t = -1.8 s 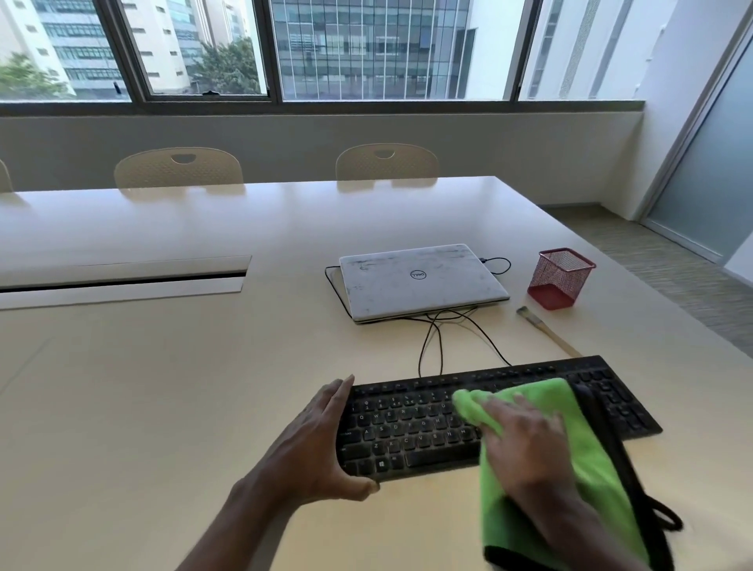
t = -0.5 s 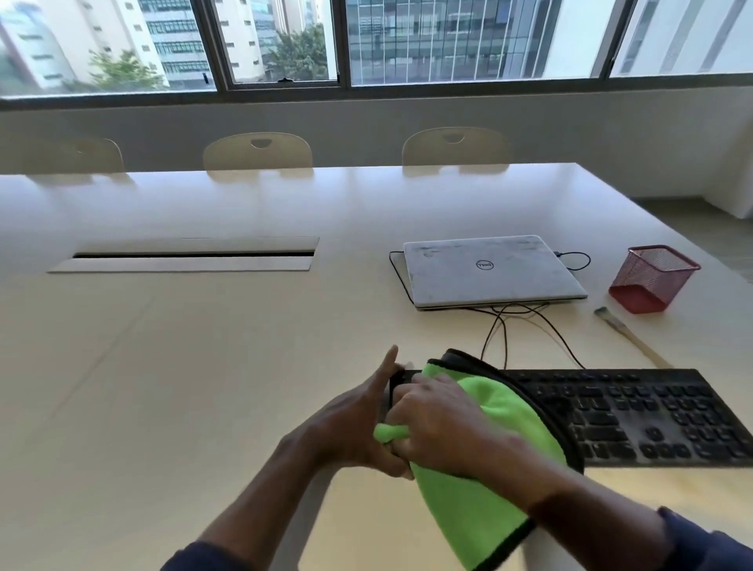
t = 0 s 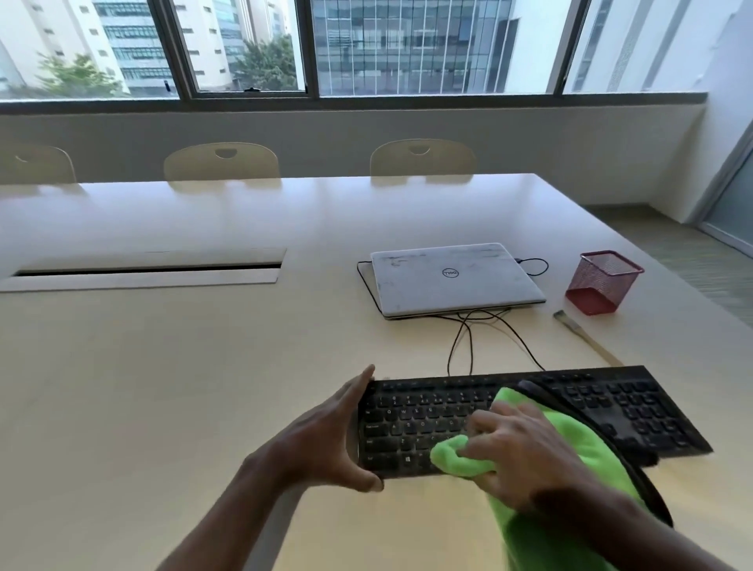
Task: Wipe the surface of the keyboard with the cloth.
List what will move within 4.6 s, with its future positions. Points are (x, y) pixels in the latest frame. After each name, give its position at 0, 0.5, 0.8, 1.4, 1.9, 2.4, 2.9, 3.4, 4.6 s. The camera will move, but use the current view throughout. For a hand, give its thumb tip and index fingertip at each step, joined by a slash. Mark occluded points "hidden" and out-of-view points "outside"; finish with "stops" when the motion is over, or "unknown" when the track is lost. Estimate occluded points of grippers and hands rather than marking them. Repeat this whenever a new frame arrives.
green cloth with black trim: (565, 477) (655, 505) (621, 507) (712, 514) (733, 469) (679, 443) (689, 446) (674, 438) (469, 423)
left hand: (383, 485)/(371, 358) (388, 491)/(383, 360) (507, 492)/(497, 361) (575, 477)/(563, 358) (576, 472)/(571, 356) (587, 469)/(548, 344) (588, 467)/(546, 342) (550, 477)/(518, 346) (429, 472)/(388, 343)
right hand: (451, 468)/(439, 440) (526, 455)/(518, 427) (496, 505)/(497, 483) (575, 475)/(572, 460) (658, 379)/(666, 373) (592, 388)/(590, 362) (599, 399)/(579, 376) (589, 380)/(586, 363) (404, 420)/(396, 375)

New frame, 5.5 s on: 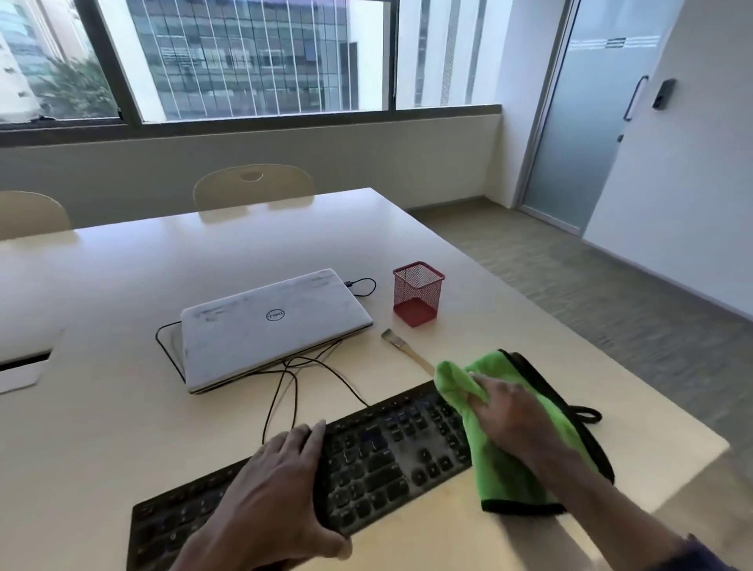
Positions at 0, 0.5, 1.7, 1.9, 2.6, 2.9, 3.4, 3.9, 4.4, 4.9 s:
green cloth with black trim: (527, 433) (517, 455) (436, 457) (494, 443) (502, 442) (379, 485) (374, 483) (330, 479) (407, 425) (542, 391)
left hand: (360, 534)/(321, 400) (362, 536)/(322, 400) (357, 512)/(324, 399) (355, 530)/(320, 405) (310, 558)/(287, 420) (301, 566)/(295, 417) outside/(209, 441) (300, 455)/(292, 419) (382, 402)/(394, 373) (485, 348)/(479, 348)
right hand: (458, 395)/(459, 376) (431, 442)/(430, 408) (359, 499)/(340, 461) (417, 464)/(412, 425) (428, 426)/(427, 390) (273, 545)/(256, 509) (273, 505)/(281, 455) (260, 480)/(263, 402) (423, 410)/(395, 380) (546, 332)/(551, 320)

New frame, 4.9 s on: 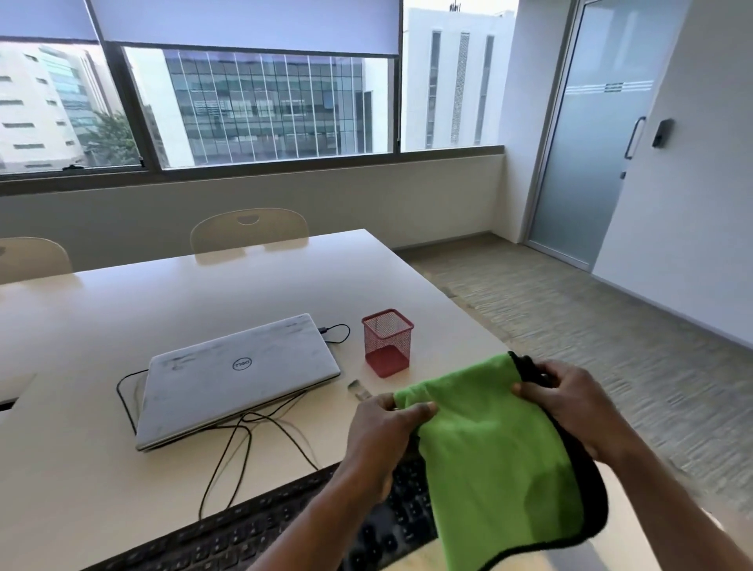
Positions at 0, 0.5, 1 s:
green cloth with black trim: (500, 459) (535, 463) (533, 459)
left hand: (436, 410)/(432, 409) (470, 414)/(456, 418) (389, 555)/(364, 436)
right hand: (508, 391)/(515, 376) (512, 391)/(534, 358) (474, 455)/(454, 421)

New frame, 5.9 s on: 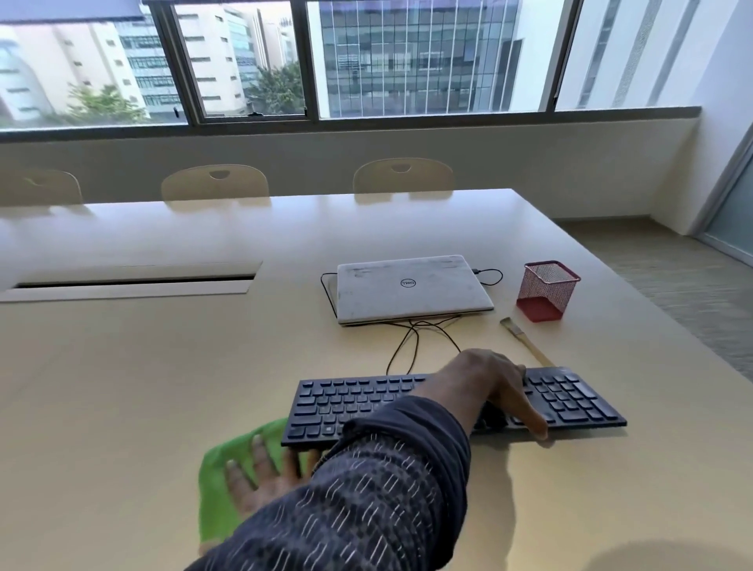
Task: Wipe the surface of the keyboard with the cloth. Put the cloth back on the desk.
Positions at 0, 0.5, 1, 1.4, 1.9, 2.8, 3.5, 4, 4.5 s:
green cloth with black trim: hidden hidden outside outside outside outside (721, 398) stops

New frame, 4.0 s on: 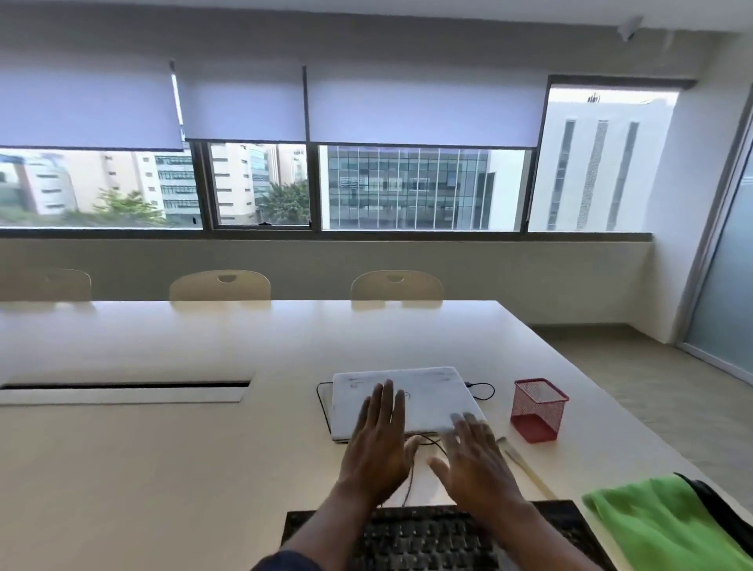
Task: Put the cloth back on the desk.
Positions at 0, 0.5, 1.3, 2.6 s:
small wooden-handled brush: (526, 469) (526, 469) (497, 408) (528, 383)
left hand: (416, 439)/(394, 394) (421, 346)/(395, 311) (472, 376)/(461, 368) (521, 369)/(519, 383)
right hand: (431, 466)/(446, 456) (467, 363)/(473, 359) (490, 399)/(497, 394) (536, 370)/(523, 371)

